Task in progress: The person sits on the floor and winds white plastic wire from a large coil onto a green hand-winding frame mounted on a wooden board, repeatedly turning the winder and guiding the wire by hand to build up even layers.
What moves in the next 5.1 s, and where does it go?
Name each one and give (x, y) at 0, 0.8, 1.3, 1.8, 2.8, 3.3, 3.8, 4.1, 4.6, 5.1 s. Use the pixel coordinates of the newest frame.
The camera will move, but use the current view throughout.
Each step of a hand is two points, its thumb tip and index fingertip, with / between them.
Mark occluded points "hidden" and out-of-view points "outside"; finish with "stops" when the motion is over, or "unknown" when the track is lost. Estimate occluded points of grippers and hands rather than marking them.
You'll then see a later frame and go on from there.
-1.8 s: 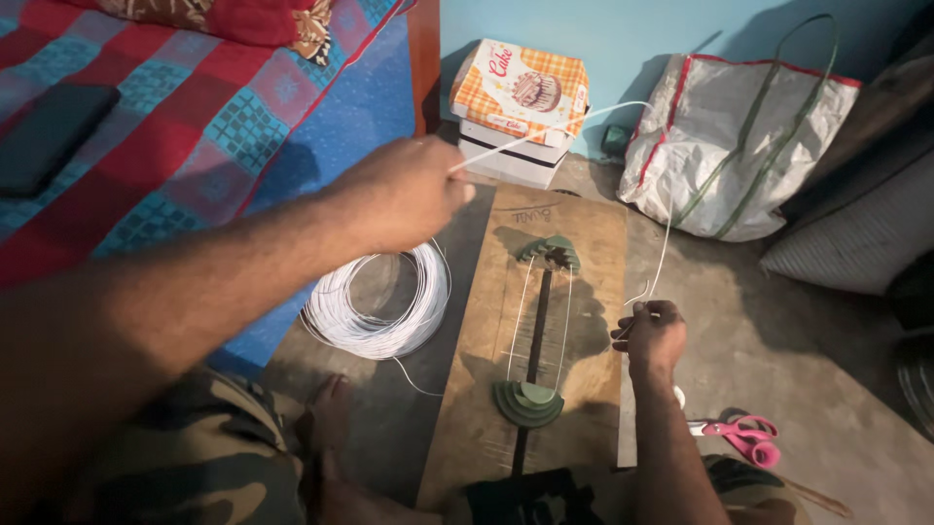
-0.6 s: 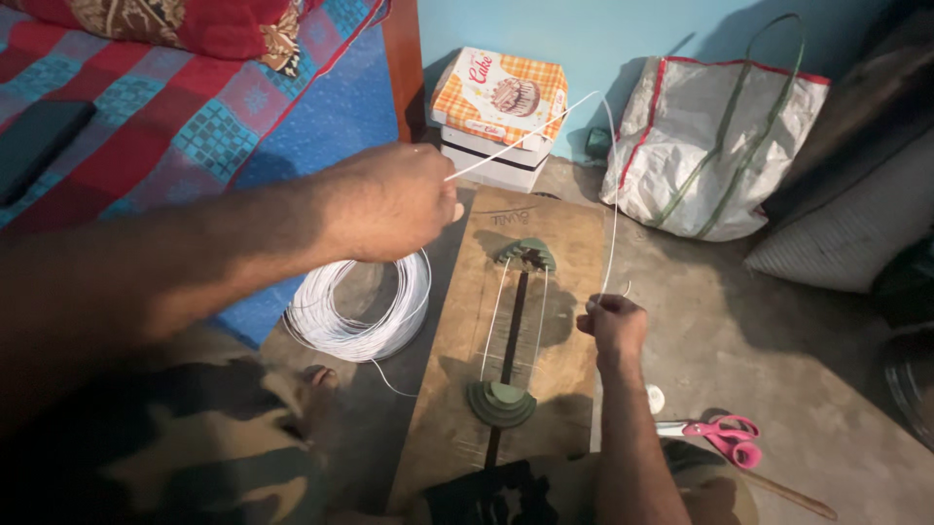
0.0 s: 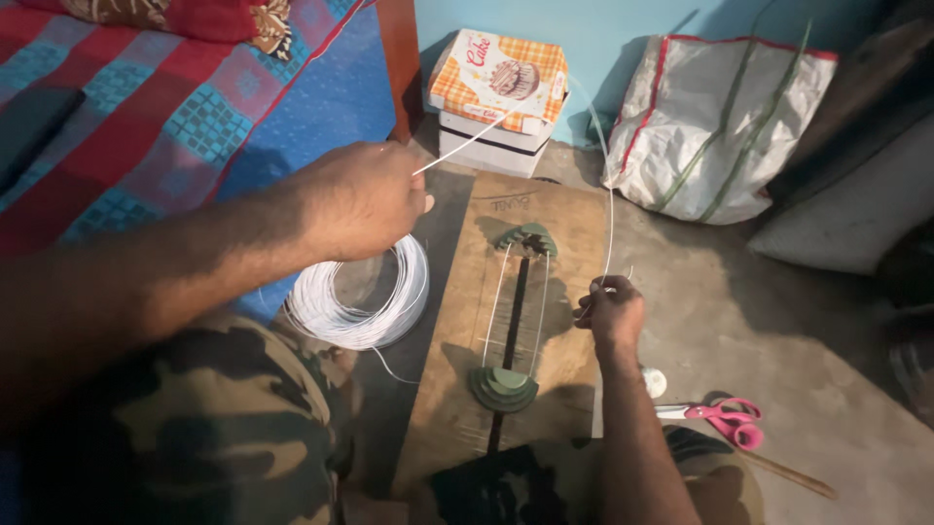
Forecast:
white plastic wire: (575, 90) (511, 73) (466, 85) (421, 97) (466, 163) (482, 194) (422, 272) (426, 287) (418, 234) (487, 205)
left hand: (421, 200)/(395, 208) (362, 142)/(341, 122) (349, 143)/(328, 128) (318, 127)/(291, 130) unknown
right hand: (588, 288)/(587, 285) (565, 279)/(566, 282) (554, 232)/(553, 236) (491, 238)/(501, 226) (558, 390)/(564, 399) (562, 228)/(566, 235) (477, 300)/(472, 290) (461, 401)/(451, 378) (482, 459)/(480, 432) (577, 290)/(588, 300)

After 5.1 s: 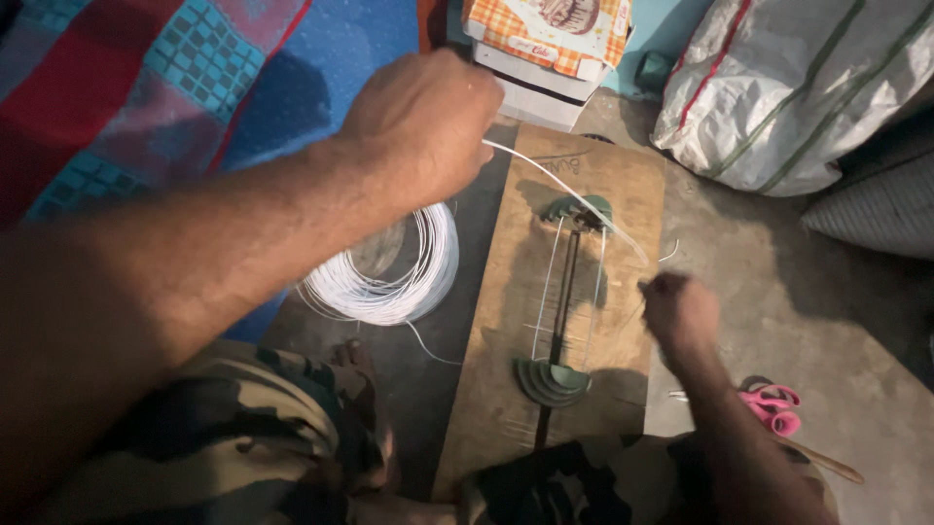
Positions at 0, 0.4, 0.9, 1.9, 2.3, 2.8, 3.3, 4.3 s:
white plastic wire: (569, 190) (531, 167) (477, 268) (580, 175) (551, 164) (534, 183) (495, 181) (591, 220)
left hand: (479, 154)/(465, 130) (424, 185)/(431, 177) (432, 276)/(421, 277) (510, 114)/(498, 103) (483, 211)/(461, 221) (429, 246)/(427, 250) (440, 142)/(458, 120) (521, 243)/(478, 260)
right hand: (640, 281)/(648, 291) (604, 194)/(602, 198) (523, 288)/(521, 281) (615, 344)/(621, 353) (628, 218)/(636, 225) (608, 193)/(610, 197) (537, 223)/(547, 228) (647, 298)/(652, 313)

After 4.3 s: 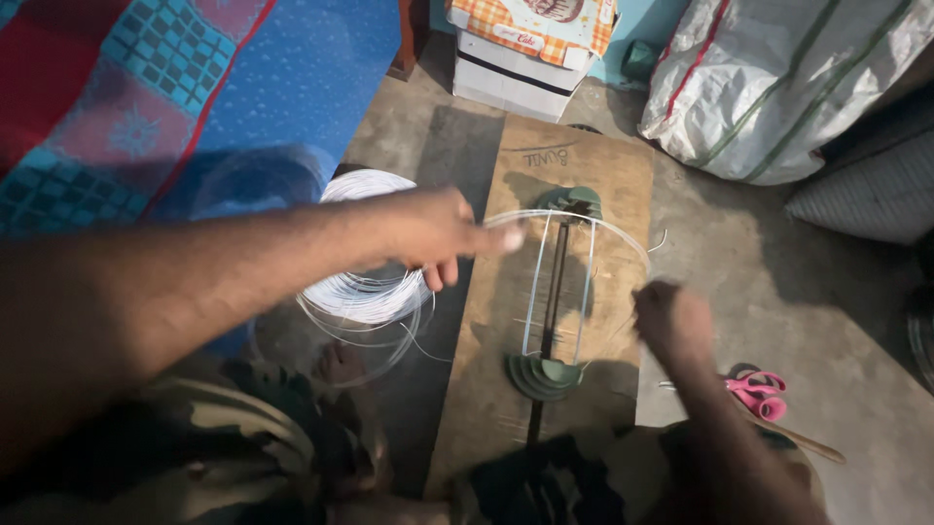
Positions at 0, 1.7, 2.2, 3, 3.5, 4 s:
white plastic wire: (576, 216) (470, 211) (547, 199) (505, 157) (462, 280) (452, 373)
right hand: (633, 292)/(638, 306) (553, 432)/(553, 412) (623, 229)/(628, 239) (582, 179)/(587, 179) (514, 326)/(514, 317) (499, 420)/(497, 404)

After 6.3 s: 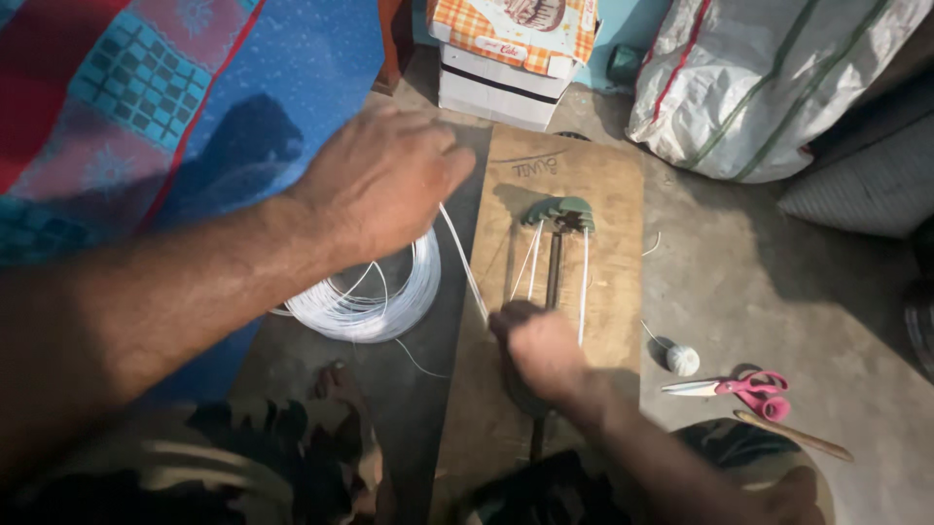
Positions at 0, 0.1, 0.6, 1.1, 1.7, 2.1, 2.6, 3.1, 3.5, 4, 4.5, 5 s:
white plastic wire: (467, 265) (464, 294) (503, 338) (528, 238) (505, 141) (446, 138) (405, 301) (503, 326) (561, 239) (526, 190) (435, 185) (480, 332)
left hand: (429, 178)/(434, 169) (443, 197)/(448, 188) (453, 296)/(386, 299) (371, 265)/(376, 263) (443, 58)/(443, 51) (412, 62)/(399, 53) (471, 95)/(464, 117) (478, 254)/(434, 299) (412, 348)/(400, 332) (396, 159)/(411, 149) (402, 44)/(397, 18) (464, 149)/(472, 225)
right hand: (510, 337)/(500, 322) (507, 393)/(494, 364) (545, 454)/(543, 435) (621, 297)/(634, 306) (598, 204)/(602, 203) (535, 202)/(540, 200) (484, 485)/(476, 468) (497, 477)/(494, 462) (626, 380)/(617, 394) (612, 210)/(618, 220) (510, 299)/(497, 286) (585, 448)/(591, 438)

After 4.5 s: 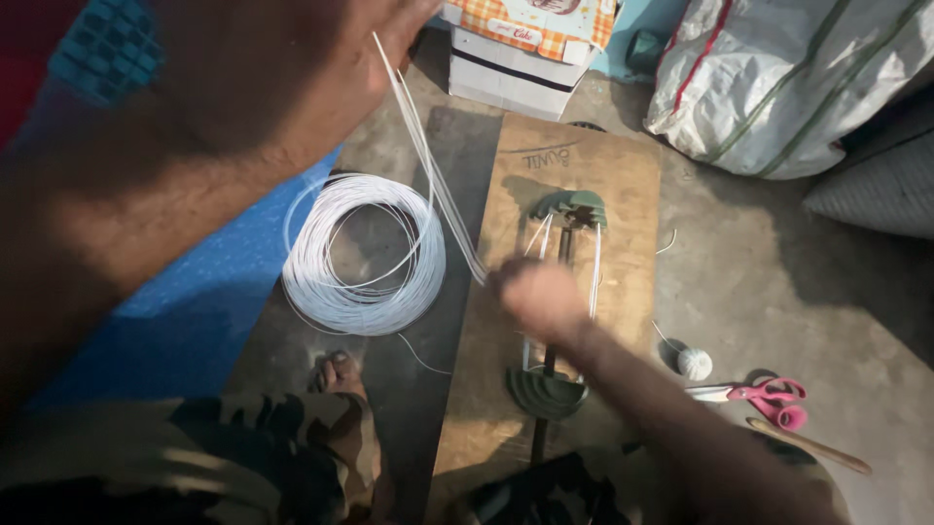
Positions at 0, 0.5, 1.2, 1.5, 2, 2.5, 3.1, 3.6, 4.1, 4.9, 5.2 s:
white plastic wire: (435, 175) (479, 330) (511, 153) (458, 179) (435, 323) (556, 181) (496, 237) (494, 345) (610, 224) (547, 196) (536, 170)
left hand: (395, 18)/outside (463, 137)/(474, 219) (393, 148)/(403, 142) (403, 85)/(414, 70) (470, 89)/(479, 136) (447, 294)/(431, 283) (475, 214)/(475, 215) (539, 228)/(533, 206) (524, 207)/(499, 206) (500, 237)/(487, 246) (468, 235)/(466, 243)
right hand: (513, 296)/(500, 282) (585, 453)/(592, 442) (598, 185)/(609, 200) (522, 217)/(523, 218) (547, 473)/(545, 452) (642, 270)/(648, 283) (538, 196)/(544, 192) (522, 498)/(502, 462) (631, 344)/(638, 355) (622, 196)/(635, 197) (589, 181)/(599, 186)

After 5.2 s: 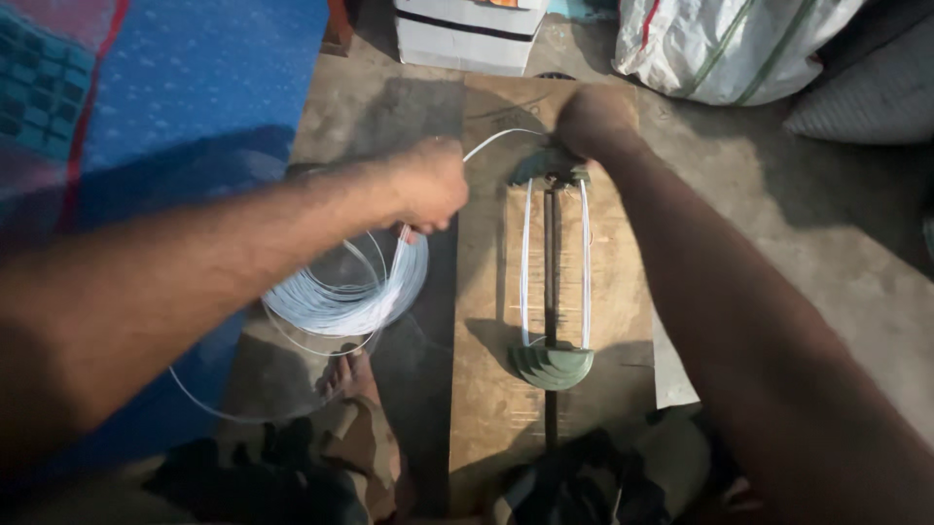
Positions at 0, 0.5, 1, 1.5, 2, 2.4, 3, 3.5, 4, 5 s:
white plastic wire: (504, 133) (469, 280) (577, 210) (515, 128) (479, 213) (475, 276) (468, 253) (455, 212) (530, 165) (458, 253)
left hand: (442, 214)/(442, 223) (427, 190)/(440, 193) (479, 122)/(467, 119) (467, 161)/(462, 160) (460, 172)/(465, 163) (494, 174)/(473, 163) (360, 168)/(352, 157) (413, 68)/(416, 82) (449, 90)/(456, 73) (488, 141)/(472, 154)
right hand: (560, 137)/(571, 140) (508, 395)/(502, 374) (636, 358)/(643, 354) (572, 138)/(574, 147) (490, 259)/(504, 255) (506, 424)/(510, 412) (541, 434)/(535, 414) (595, 411)/(586, 401) (647, 171)/(650, 181) (510, 409)/(501, 386)

